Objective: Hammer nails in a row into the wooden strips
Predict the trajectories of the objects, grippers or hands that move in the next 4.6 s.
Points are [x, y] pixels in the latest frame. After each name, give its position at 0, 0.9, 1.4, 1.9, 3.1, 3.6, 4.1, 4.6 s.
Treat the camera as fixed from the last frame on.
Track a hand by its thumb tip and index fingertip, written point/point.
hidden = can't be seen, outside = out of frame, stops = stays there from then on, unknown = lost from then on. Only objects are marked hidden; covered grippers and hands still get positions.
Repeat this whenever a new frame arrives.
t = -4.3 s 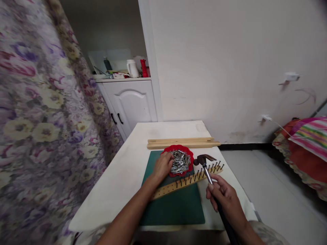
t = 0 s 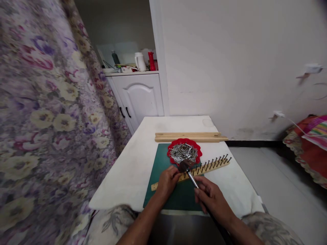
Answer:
claw hammer: [195, 184] [198, 183] [212, 172] [211, 173] [207, 177] [205, 181] [197, 189] [197, 190]
left hand: [180, 174]/[180, 178] [179, 175]/[180, 177] [180, 150]/[182, 151] unknown
right hand: [195, 188]/[190, 179] [198, 188]/[193, 179] [212, 175]/[207, 169] [210, 174]/[206, 169] [207, 180]/[203, 172] [204, 185]/[199, 176] [197, 196]/[192, 186] [197, 196]/[192, 186]

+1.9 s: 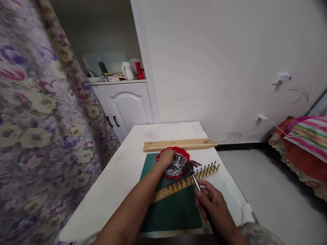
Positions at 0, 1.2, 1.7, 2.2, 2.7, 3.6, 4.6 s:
claw hammer: [198, 186] [195, 191] [192, 197] [183, 207] [183, 208] [200, 184] [200, 187]
right hand: [197, 189]/[194, 183] [193, 196]/[191, 186] [191, 202]/[187, 191] [184, 216]/[179, 204] [184, 216]/[178, 204] [200, 188]/[197, 183] [199, 189]/[195, 182]

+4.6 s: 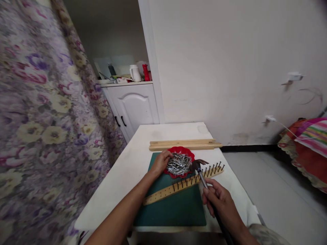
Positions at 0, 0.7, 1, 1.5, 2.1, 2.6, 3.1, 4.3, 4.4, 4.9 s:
claw hammer: [205, 184] [204, 185] [204, 185] [204, 185] [204, 185] [200, 188] [197, 193] [184, 197] [182, 197] [179, 202]
metal nail: hidden hidden hidden hidden [176, 158] [163, 181] [168, 189] stops
left hand: [169, 158]/[173, 158] [177, 164]/[178, 166] [175, 162]/[176, 165] [175, 163]/[177, 164] [176, 160]/[177, 160] [163, 178]/[162, 178] [167, 187]/[167, 188] [168, 189]/[170, 190] [168, 188]/[170, 190] [166, 190]/[169, 191]
right hand: [204, 187]/[200, 180] [203, 188]/[200, 181] [204, 187]/[200, 180] [203, 187]/[199, 181] [203, 187]/[199, 181] [200, 192]/[197, 183] [195, 197]/[193, 188] [182, 202]/[180, 194] [180, 200]/[177, 192] [178, 206]/[176, 198]

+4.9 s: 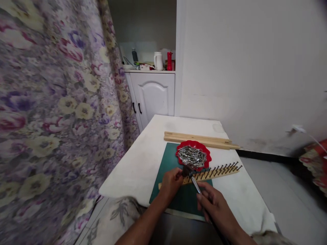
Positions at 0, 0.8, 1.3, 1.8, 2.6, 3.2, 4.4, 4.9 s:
claw hammer: [198, 189] [199, 188] [216, 174] [217, 173] [215, 175] [215, 175] [206, 186] [202, 192]
metal nail: hidden hidden hidden hidden [173, 175] [179, 176] [186, 180] [186, 181]
left hand: [182, 177]/[184, 178] [182, 177]/[184, 179] [180, 164]/[182, 164] [187, 153]/[187, 153] [172, 174]/[173, 177] [178, 177]/[178, 180] [185, 179]/[186, 182] [185, 179]/[185, 184]
right hand: [197, 192]/[194, 185] [198, 193]/[194, 185] [215, 177]/[212, 170] [216, 175]/[212, 169] [214, 177]/[210, 170] [214, 178]/[209, 171] [206, 190]/[200, 182] [202, 199]/[195, 189]

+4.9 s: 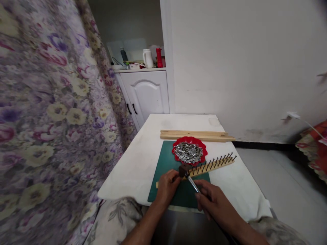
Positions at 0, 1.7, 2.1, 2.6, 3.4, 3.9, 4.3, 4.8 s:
claw hammer: [196, 188] [211, 168] [211, 168] [207, 172] [203, 176] [192, 186] stops
metal nail: hidden hidden [183, 147] [170, 169] [177, 174] stops
left hand: [181, 176]/[181, 181] [189, 150]/[189, 151] [183, 148]/[183, 149] [170, 166]/[169, 167] [175, 174]/[176, 176] [174, 175]/[177, 177] stops
right hand: [196, 194]/[190, 185] [211, 170]/[207, 166] [210, 170]/[206, 165] [206, 174]/[203, 168] [202, 179]/[199, 172] [191, 192]/[188, 184] stops

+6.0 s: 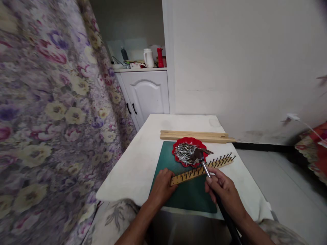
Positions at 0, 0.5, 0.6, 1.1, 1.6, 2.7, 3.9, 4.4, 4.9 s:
claw hammer: [208, 173] [206, 176] [209, 173] [219, 166] [218, 167] [216, 170] [208, 179] [200, 189] [200, 189]
metal nail: hidden hidden hidden hidden hidden [171, 166] [183, 177] stops
left hand: [174, 186]/[175, 180] [180, 185]/[180, 179] [181, 186]/[180, 178] [177, 166]/[179, 168] [187, 150]/[188, 152] [171, 165]/[171, 166] [183, 178]/[184, 181] stops
right hand: [208, 177]/[204, 170] [205, 179]/[202, 171] [208, 177]/[204, 170] [219, 169]/[215, 163] [218, 169]/[214, 163] [215, 172]/[210, 165] [208, 184]/[202, 176] [201, 197]/[194, 188] [199, 195]/[193, 187]

